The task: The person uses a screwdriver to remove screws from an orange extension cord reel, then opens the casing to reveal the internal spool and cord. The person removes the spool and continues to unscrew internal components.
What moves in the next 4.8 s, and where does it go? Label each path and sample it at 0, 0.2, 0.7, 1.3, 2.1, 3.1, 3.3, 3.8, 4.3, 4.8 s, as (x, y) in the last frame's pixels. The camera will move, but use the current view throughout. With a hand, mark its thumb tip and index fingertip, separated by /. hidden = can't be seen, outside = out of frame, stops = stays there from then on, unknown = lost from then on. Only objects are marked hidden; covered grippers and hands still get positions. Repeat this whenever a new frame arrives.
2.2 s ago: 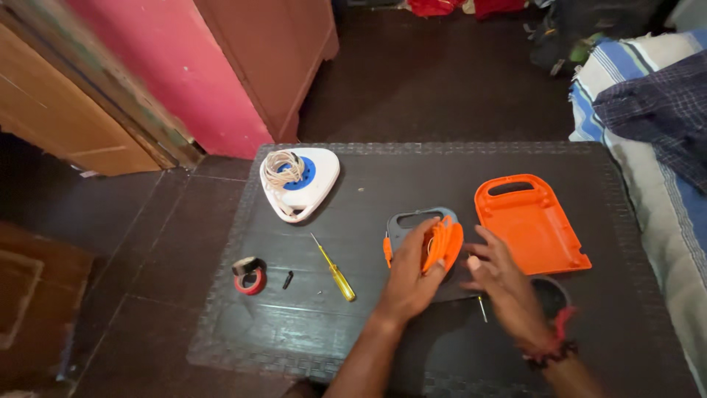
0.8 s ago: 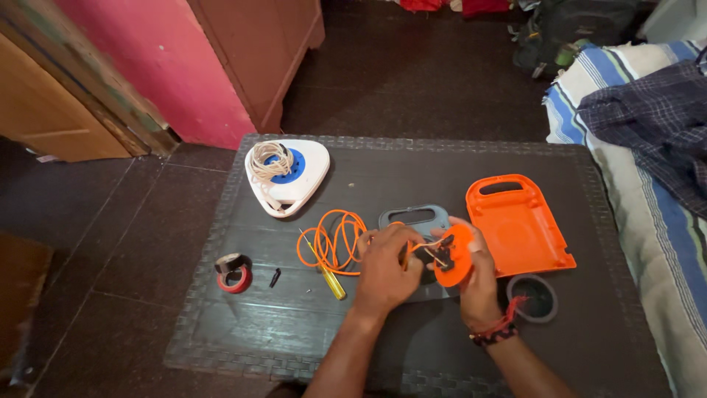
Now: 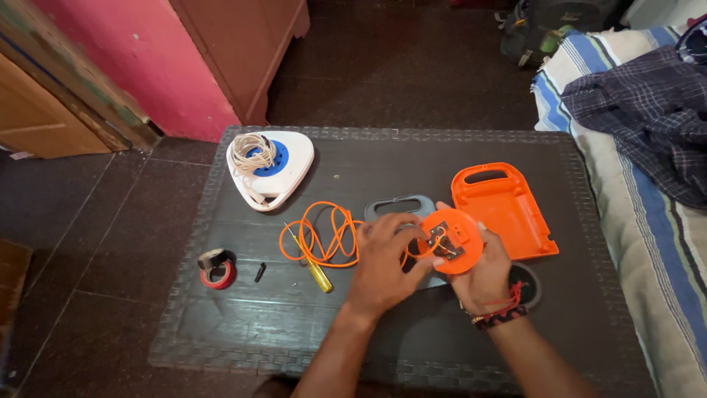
round orange socket disc: (451, 241) (450, 243) (386, 239) (359, 234) (343, 222) (352, 219) (368, 228) (397, 275) (401, 269) (414, 283)
orange power cord with plug: (324, 234) (324, 234) (307, 228) (283, 221) (296, 208) (308, 218) (313, 220) (330, 230) stops
grey casing half with round hole: (402, 221) (402, 221) (402, 221) (402, 221) (402, 221) (402, 221) (413, 223) (440, 210) stops
orange casing half with handle: (503, 211) (503, 211) (503, 211) (503, 211) (503, 211) (503, 211) (503, 211) (523, 216) (510, 218) (510, 218)
amber-handled screwdriver: (448, 281) (448, 281) (448, 281) (448, 281) (448, 281) (384, 280) (421, 256) (455, 243) (450, 280) (434, 273)
left hand: (437, 264)/(424, 240) (417, 235)/(414, 233) (345, 206)/(361, 219) (306, 201)/(326, 208) (324, 202)/(332, 215) (342, 203)/(338, 221) (348, 203)/(350, 222) (406, 242)/(391, 248) (410, 254)/(383, 252) (400, 261)/(396, 261)
right hand: (477, 221)/(442, 203) (481, 223)/(438, 211) (460, 221)/(447, 213) (416, 247)/(410, 241) (384, 243)/(384, 229) (385, 292)/(398, 268) (408, 265)/(428, 252) (439, 246)/(451, 239) (461, 257)/(440, 273) (449, 251)/(438, 248)

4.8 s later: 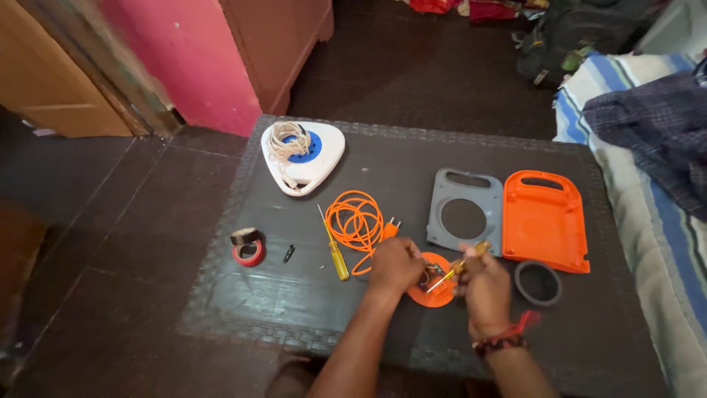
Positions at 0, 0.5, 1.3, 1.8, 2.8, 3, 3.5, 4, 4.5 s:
amber-handled screwdriver: (460, 266) (472, 228) (460, 245) (458, 246) (453, 246) (445, 253) (446, 251) (449, 248) (452, 245)
left hand: (420, 259)/(416, 258) (421, 265)/(419, 256) (419, 271)/(416, 255) (428, 273)/(418, 258) (418, 268)/(415, 257) stops
right hand: (470, 250)/(458, 247) (476, 219)/(472, 219) (455, 245)/(463, 229) (454, 245)/(459, 231) (441, 251)/(453, 240) (433, 263)/(443, 253) (449, 257)/(438, 235) (453, 248)/(442, 231) (454, 248)/(443, 232)

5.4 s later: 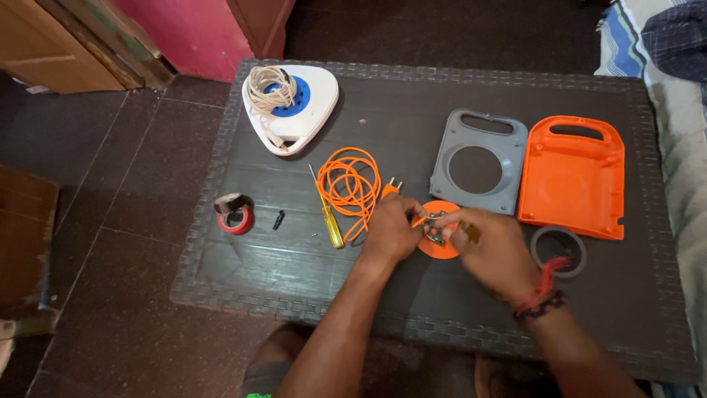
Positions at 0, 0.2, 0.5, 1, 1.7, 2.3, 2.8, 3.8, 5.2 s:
amber-handled screwdriver: (467, 230) (454, 240) (454, 241) (462, 233) (472, 222) (470, 226) (456, 236) (472, 216) (473, 223)
left hand: (427, 227)/(421, 216) (427, 222)/(421, 214) (434, 222)/(429, 204) (434, 238)/(436, 221) (432, 218)/(435, 215) (430, 217)/(430, 214) (436, 218)/(424, 218) (433, 237)/(439, 230) (436, 236)/(437, 229)
right hand: (454, 230)/(443, 219) (442, 245)/(433, 231) (443, 242)/(440, 235) (448, 236)/(445, 234) (452, 224)/(445, 215) (447, 226)/(443, 230) (435, 237)/(438, 228) (473, 211)/(468, 183) (447, 223)/(453, 190)

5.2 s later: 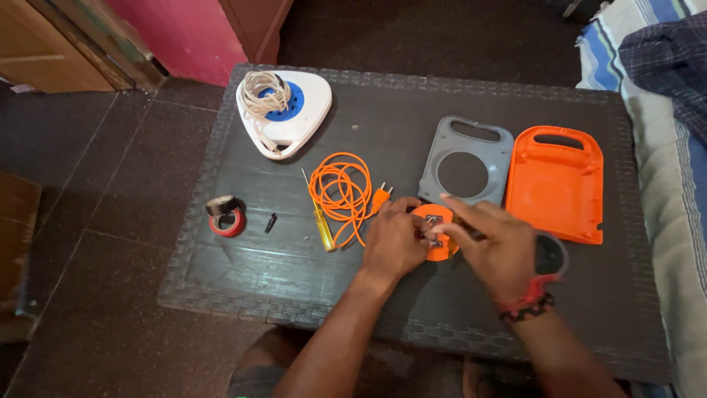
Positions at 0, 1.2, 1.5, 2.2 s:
amber-handled screwdriver: (463, 227) (451, 220) (448, 221) (446, 221)
right hand: (438, 227)/(444, 194) (458, 216)/(452, 184) (455, 221)/(447, 189) (452, 226)/(448, 191)

